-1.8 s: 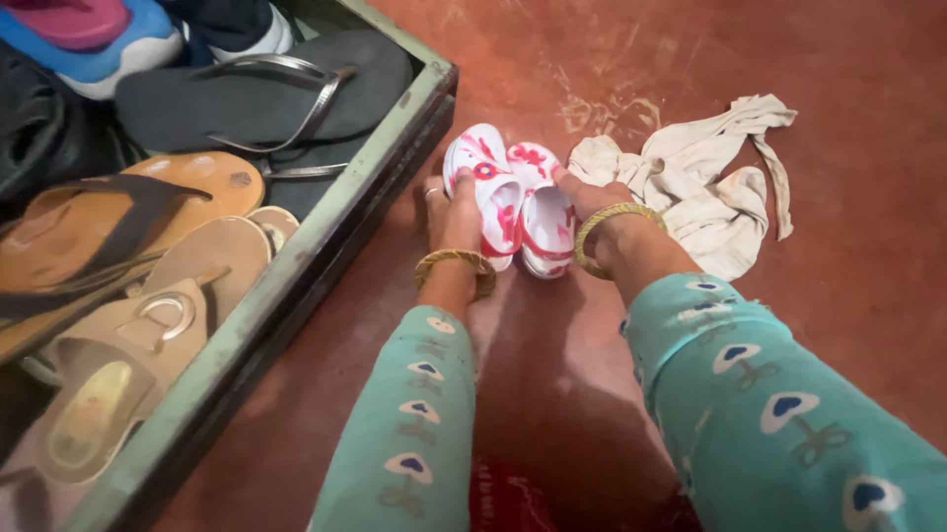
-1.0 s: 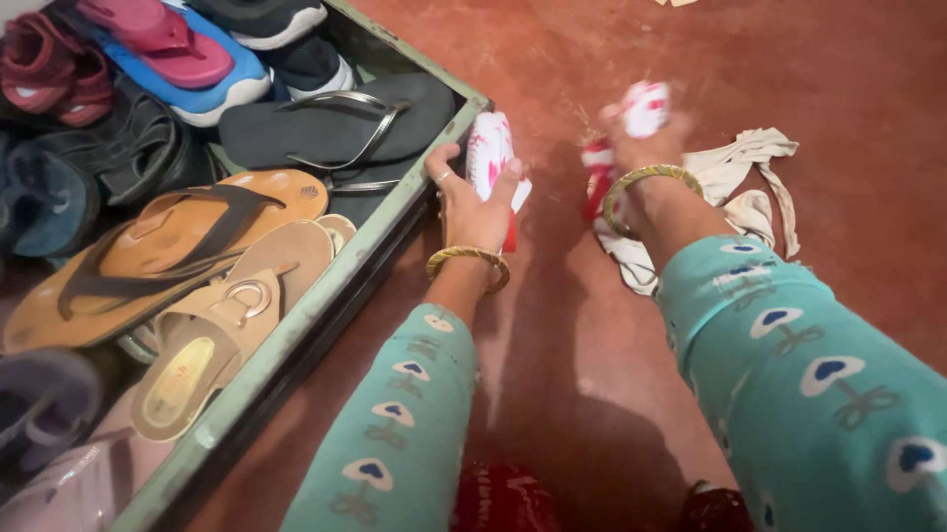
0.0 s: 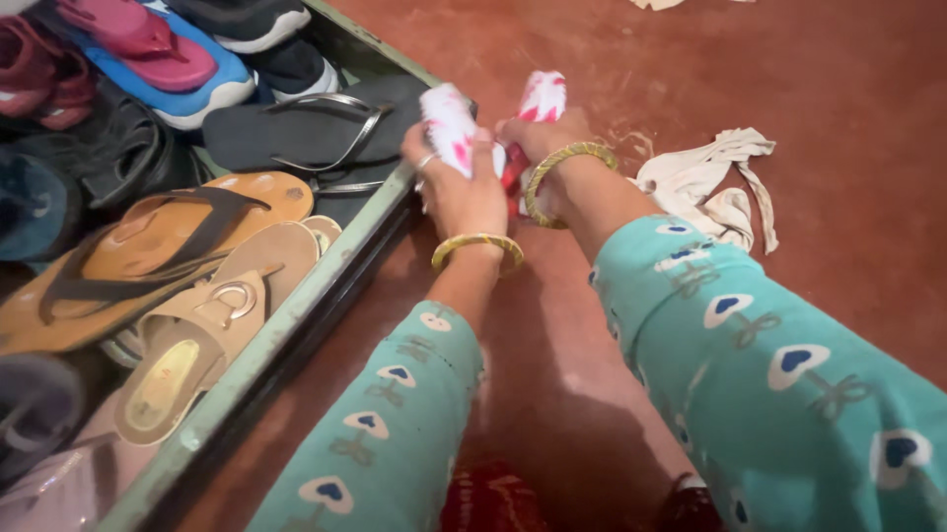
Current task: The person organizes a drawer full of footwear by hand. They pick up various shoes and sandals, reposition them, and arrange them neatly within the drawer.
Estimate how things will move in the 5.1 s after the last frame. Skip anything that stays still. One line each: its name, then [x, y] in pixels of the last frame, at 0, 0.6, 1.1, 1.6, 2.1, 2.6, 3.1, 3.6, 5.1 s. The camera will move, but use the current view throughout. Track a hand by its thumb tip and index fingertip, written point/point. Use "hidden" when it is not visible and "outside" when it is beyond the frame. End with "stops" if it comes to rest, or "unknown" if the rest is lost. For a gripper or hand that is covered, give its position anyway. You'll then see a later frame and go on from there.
small white and pink clog: [453, 133] [467, 132] [349, 141] [246, 191] [253, 197] [265, 209] [206, 170] [209, 172] [204, 191]
small white and pink clog: [537, 118] [529, 176] [445, 99] [311, 130] [330, 149] [336, 174] [281, 149] [286, 189] [219, 152]
left hand: [484, 135]/[421, 124] [495, 144]/[433, 100] [350, 117]/[302, 119] [272, 148]/[180, 194] [266, 178]/[221, 215] [242, 202]/[219, 228] [172, 179]/[163, 212] [195, 193]/[163, 207] [213, 241]/[124, 198]
right hand: [493, 127]/[512, 133] [498, 145]/[499, 159] [421, 66]/[479, 77] [275, 137]/[335, 90] [321, 112]/[316, 135] [326, 171]/[365, 136] [314, 143]/[312, 102] [301, 198]/[305, 125] [242, 217]/[208, 132]

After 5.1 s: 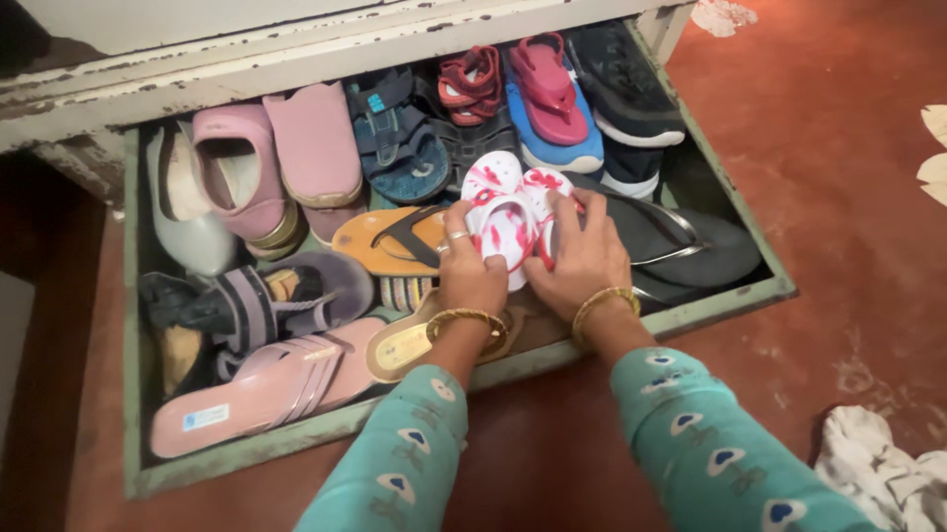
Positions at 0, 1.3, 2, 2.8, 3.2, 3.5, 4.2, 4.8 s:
small white and pink clog: [499, 214] [545, 141] [525, 192] [527, 183] [510, 215] stops
small white and pink clog: [549, 210] [626, 133] [610, 200] [638, 198] [643, 221] [646, 237] [646, 138] [645, 156]
left hand: [490, 256]/[464, 198] [551, 200]/[516, 173] [519, 220]/[494, 191] [571, 203]/[536, 142] [626, 202]/[617, 186] [619, 203]/[624, 191] [632, 222]/[629, 194] [647, 193]/[658, 132]
right hand: [528, 258]/[553, 193] [625, 194]/[677, 112] [620, 238]/[628, 180] [644, 229]/[653, 163] [625, 273]/[620, 207] [668, 272]/[643, 205] [667, 164]/[676, 108] [656, 186]/[682, 135]

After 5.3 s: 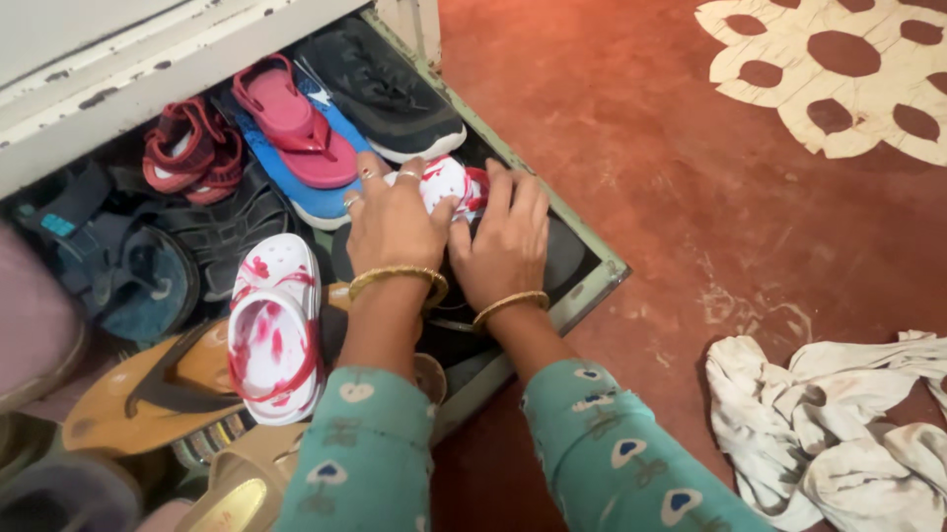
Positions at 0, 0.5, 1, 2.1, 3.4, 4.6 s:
left hand: [451, 204]/[418, 159] [432, 198]/[381, 159] [426, 211]/[385, 177] [404, 232]/[395, 198] [405, 268]/[407, 222] [439, 227]/[417, 209]
right hand: [458, 213]/[489, 162] [443, 205]/[472, 178] [439, 207]/[485, 187] [459, 218]/[455, 184] [453, 222]/[439, 186] [443, 225]/[449, 189]

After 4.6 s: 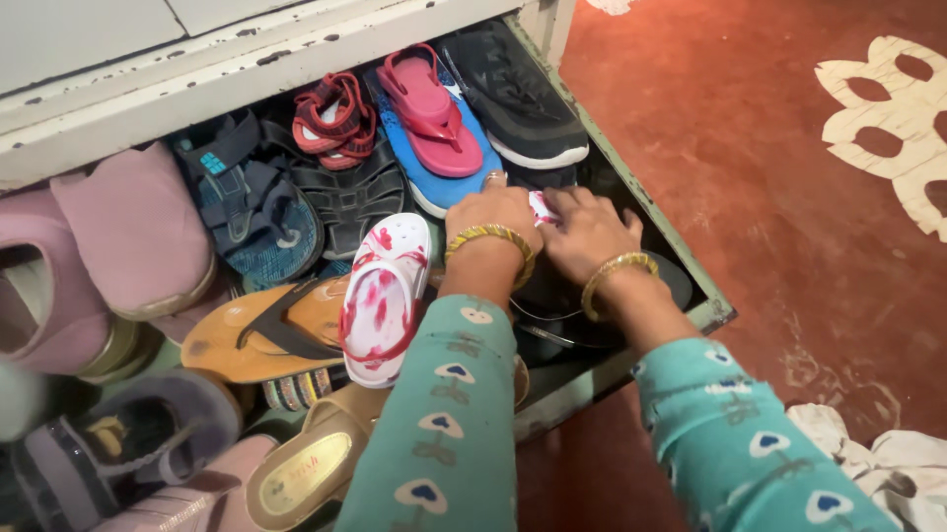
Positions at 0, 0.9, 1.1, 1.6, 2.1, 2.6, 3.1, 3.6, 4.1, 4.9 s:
small white and pink clog: [386, 299] [386, 299] [386, 299] [386, 299] [386, 299] [385, 299] [461, 261] [560, 205] [556, 200] [556, 210]
small white and pink clog: [547, 207] hidden hidden [590, 237] [590, 237] [590, 237] [590, 237] hidden hidden hidden
left hand: [537, 228]/[515, 207] [522, 241]/[512, 237] [528, 237]/[513, 234] [500, 263]/[494, 215] [421, 293]/[392, 216] [399, 344]/[322, 250] [439, 284]/[452, 202] [526, 235]/[546, 170] [513, 220]/[496, 188] [513, 215]/[515, 196]
right hand: [541, 227]/[548, 194] [542, 237]/[551, 239] [539, 233]/[553, 233] [518, 270]/[525, 213] [430, 293]/[472, 212] [406, 294]/[455, 210] [468, 302]/[479, 193] [552, 242]/[582, 167] [559, 229]/[581, 196] [562, 232]/[563, 199]

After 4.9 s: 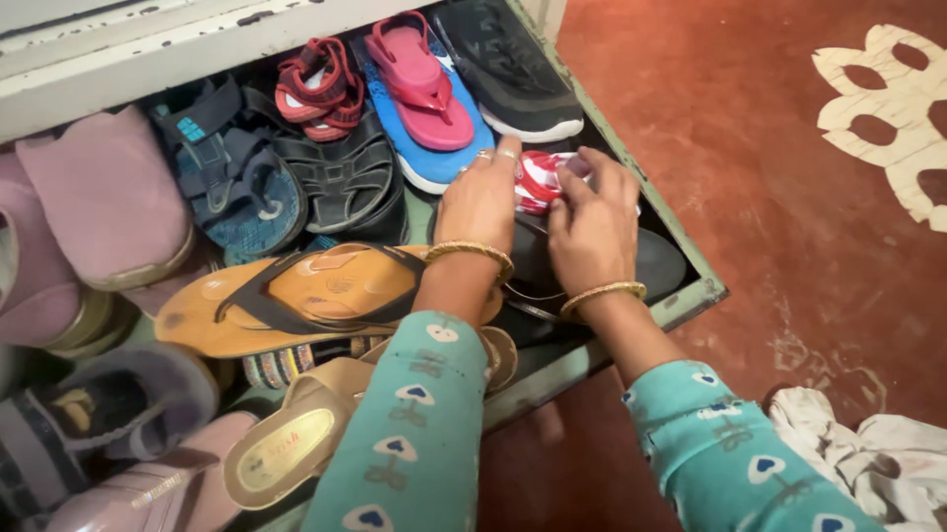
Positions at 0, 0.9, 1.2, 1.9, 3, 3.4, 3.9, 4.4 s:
small white and pink clog: [550, 180] [573, 188] [571, 183] [566, 182] [567, 189] [558, 190] stops
left hand: [506, 187]/[509, 168] [510, 171]/[509, 172] [527, 197]/[505, 180] [541, 201]/[523, 204] [542, 209]/[541, 212] [546, 221]/[538, 213] [550, 219]/[537, 208] [546, 218]/[530, 216]
right hand: [556, 205]/[558, 172] [554, 209]/[549, 183] [552, 206]/[551, 173] [556, 207]/[571, 177] [596, 235]/[597, 181] [577, 251]/[591, 180] [576, 247]/[588, 158] [564, 229]/[568, 169]

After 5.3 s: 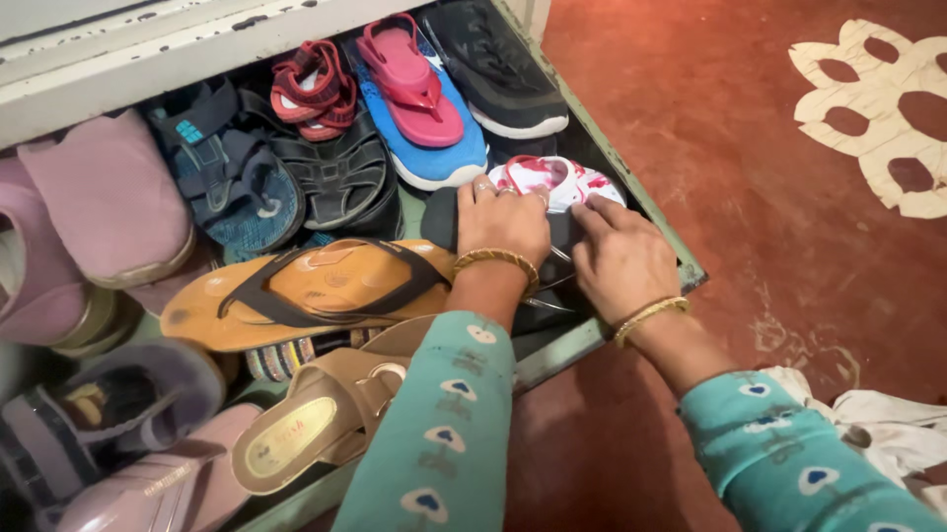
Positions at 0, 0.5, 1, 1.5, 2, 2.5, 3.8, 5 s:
small white and pink clog: [556, 185] [556, 185] [556, 185] [555, 185] [548, 187] [541, 181] [511, 185] [482, 223]
left hand: [535, 211]/[534, 208] [542, 210]/[529, 213] [547, 217]/[529, 215] [547, 224]/[528, 211] [546, 221]/[527, 210] [540, 196]/[512, 158] [532, 218]/[506, 169] [267, 320]/[203, 260]
right hand: [584, 245]/[578, 211] [574, 234]/[571, 213] [573, 234]/[573, 212] [558, 226]/[574, 167] [553, 224]/[568, 186] [553, 201]/[561, 152] [551, 204]/[565, 148] [306, 308]/[304, 233]

